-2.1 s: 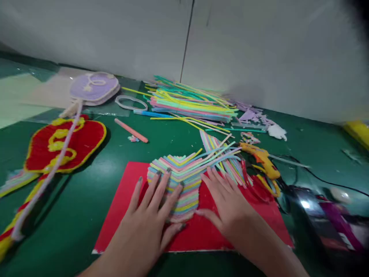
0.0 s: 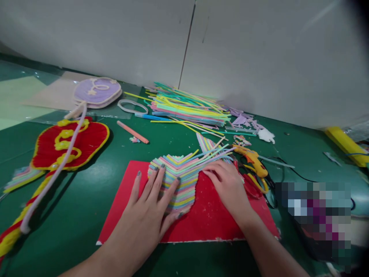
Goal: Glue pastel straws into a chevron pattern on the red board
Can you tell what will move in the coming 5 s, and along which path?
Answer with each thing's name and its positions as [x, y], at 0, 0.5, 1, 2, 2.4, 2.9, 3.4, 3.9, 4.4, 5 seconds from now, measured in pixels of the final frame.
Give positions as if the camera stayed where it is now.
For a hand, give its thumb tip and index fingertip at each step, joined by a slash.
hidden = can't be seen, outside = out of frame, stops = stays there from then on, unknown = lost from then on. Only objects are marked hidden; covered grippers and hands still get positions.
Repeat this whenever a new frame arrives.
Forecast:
pastel chevron pipe-cleaner piece: [179, 182] [179, 182] [179, 182] [179, 182] [179, 182] [174, 184] [170, 198] [168, 177] [179, 184] [184, 185]
orange hot glue gun: [251, 158] [251, 158] [251, 158] [251, 158] [247, 156] [278, 138] [266, 141] [288, 143] [270, 143] [255, 145]
left hand: [179, 209]/[180, 181] [172, 190]/[177, 188] [171, 198]/[177, 198] [139, 154]/[138, 166] [129, 146]/[123, 132] [160, 163]/[164, 155] [178, 175]/[172, 169] [166, 155]/[162, 148] [164, 174]/[163, 178] [171, 181]/[176, 185]
right hand: [208, 171]/[204, 172] [195, 186]/[189, 183] [186, 201]/[177, 199] [270, 157]/[265, 157] [251, 158]/[252, 164] [272, 152]/[268, 147] [263, 154]/[256, 149] [280, 157]/[266, 153] [265, 154]/[258, 150] [243, 157]/[250, 152]

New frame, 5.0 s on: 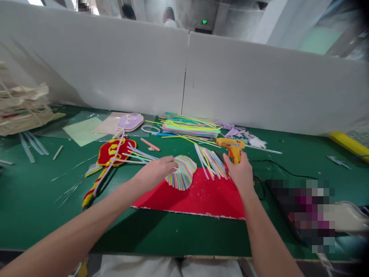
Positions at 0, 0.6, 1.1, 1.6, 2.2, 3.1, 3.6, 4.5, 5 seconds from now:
orange hot glue gun: [232, 146] [212, 161] [204, 169] [203, 168] [203, 168] [206, 173] [206, 176] [210, 182] [211, 184]
left hand: [173, 168]/[177, 173] [183, 184]/[184, 186] [180, 180]/[184, 177] [181, 179]/[186, 176] [181, 180]/[186, 177] [181, 182]/[186, 179] [178, 180]/[185, 178] [177, 177]/[183, 176] [177, 177]/[183, 176]
right hand: [225, 155]/[233, 153] [210, 170]/[219, 163] [205, 181]/[210, 171] [206, 179]/[209, 170] [207, 180]/[209, 171] [210, 186]/[212, 177] [212, 189]/[214, 180] [216, 197]/[219, 187] [219, 202]/[220, 189]

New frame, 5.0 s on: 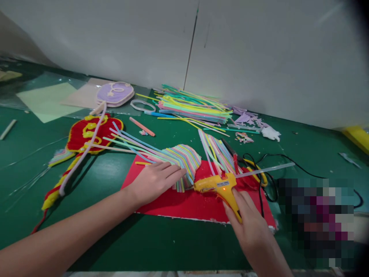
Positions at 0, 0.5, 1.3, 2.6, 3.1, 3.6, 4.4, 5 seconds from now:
orange hot glue gun: [220, 185] [249, 151] [234, 147] stops
left hand: [177, 175]/[184, 172] [176, 176]/[182, 176] [174, 169]/[180, 164] [175, 170]/[181, 167] [175, 170]/[182, 167] [175, 170]/[181, 167] stops
right hand: [228, 207]/[228, 188] [241, 161]/[249, 162] [192, 177]/[188, 177] [189, 180]/[185, 183] [189, 180]/[187, 183] [190, 181]/[188, 184] [187, 184]/[189, 185] [187, 183]/[188, 185]

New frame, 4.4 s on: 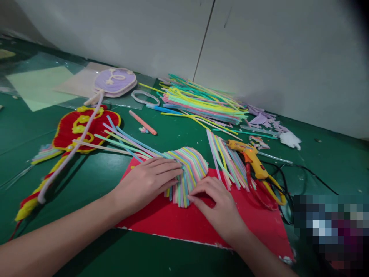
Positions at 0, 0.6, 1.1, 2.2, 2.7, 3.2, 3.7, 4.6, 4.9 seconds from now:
pastel chevron pipe-cleaner piece: [186, 173] [186, 173] [186, 173] [186, 173] [181, 172] [177, 179] [181, 191] [220, 169] [187, 186]
left hand: [177, 181]/[183, 175] [176, 180]/[182, 174] [171, 186]/[180, 178] [174, 224]/[189, 199] [175, 232]/[191, 205] [176, 231]/[184, 193] [172, 228]/[187, 204] [156, 183]/[160, 162] [152, 173]/[154, 149]
right hand: [190, 196]/[192, 198] [190, 196]/[191, 198] [195, 191]/[195, 193] [197, 189]/[195, 191] [199, 185]/[195, 185] [168, 155]/[167, 145] [161, 170]/[167, 166] [252, 169]/[256, 164] [214, 182]/[219, 163]

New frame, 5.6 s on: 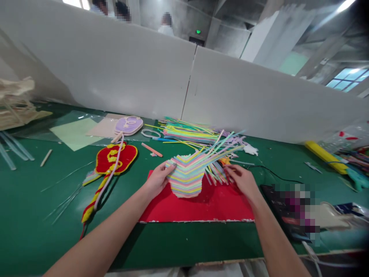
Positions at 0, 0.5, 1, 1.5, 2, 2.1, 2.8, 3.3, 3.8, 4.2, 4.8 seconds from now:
pastel chevron pipe-cleaner piece: [186, 176] [183, 174] [181, 177] [185, 183] [185, 179] [185, 180] [185, 182] [186, 184] stops
orange hot glue gun: [226, 162] [229, 160] [237, 160] [234, 158] [234, 161] stops
left hand: [177, 165]/[178, 163] [173, 162]/[175, 160] [175, 164]/[177, 158] [180, 171]/[178, 165] [178, 167]/[175, 161] [179, 168]/[176, 161] [175, 162]/[176, 165] [178, 164]/[177, 170] [178, 165]/[175, 172] [178, 165]/[178, 171] [180, 170]/[180, 169]
right hand: [226, 168]/[225, 168] [235, 167]/[238, 168] [245, 165]/[247, 165] [233, 157]/[230, 153] [211, 162]/[207, 170] [208, 163]/[205, 173] [201, 167]/[204, 178] stops

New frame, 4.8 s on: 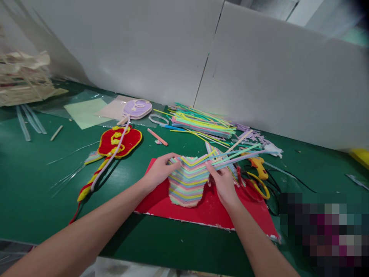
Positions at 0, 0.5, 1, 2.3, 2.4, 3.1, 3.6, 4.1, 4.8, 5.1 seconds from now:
pastel chevron pipe-cleaner piece: [188, 181] [188, 182] [191, 187] [191, 187] [191, 187] [191, 188] [191, 187] [191, 188] [189, 185] [192, 180]
left hand: [183, 163]/[184, 161] [183, 164]/[184, 162] [187, 168]/[188, 163] [185, 168]/[188, 163] [186, 169]/[188, 163] [186, 170]/[189, 164] [185, 171]/[187, 170] [185, 170]/[187, 169] [184, 162]/[184, 155] [170, 144]/[170, 144]
right hand: [206, 165]/[208, 173] [206, 164]/[208, 173] [199, 169]/[202, 162] [199, 168]/[204, 162] [199, 168]/[203, 162] [199, 168]/[202, 164] [200, 168]/[204, 162] [199, 168]/[204, 162] [204, 167]/[204, 162] [210, 164]/[211, 157]

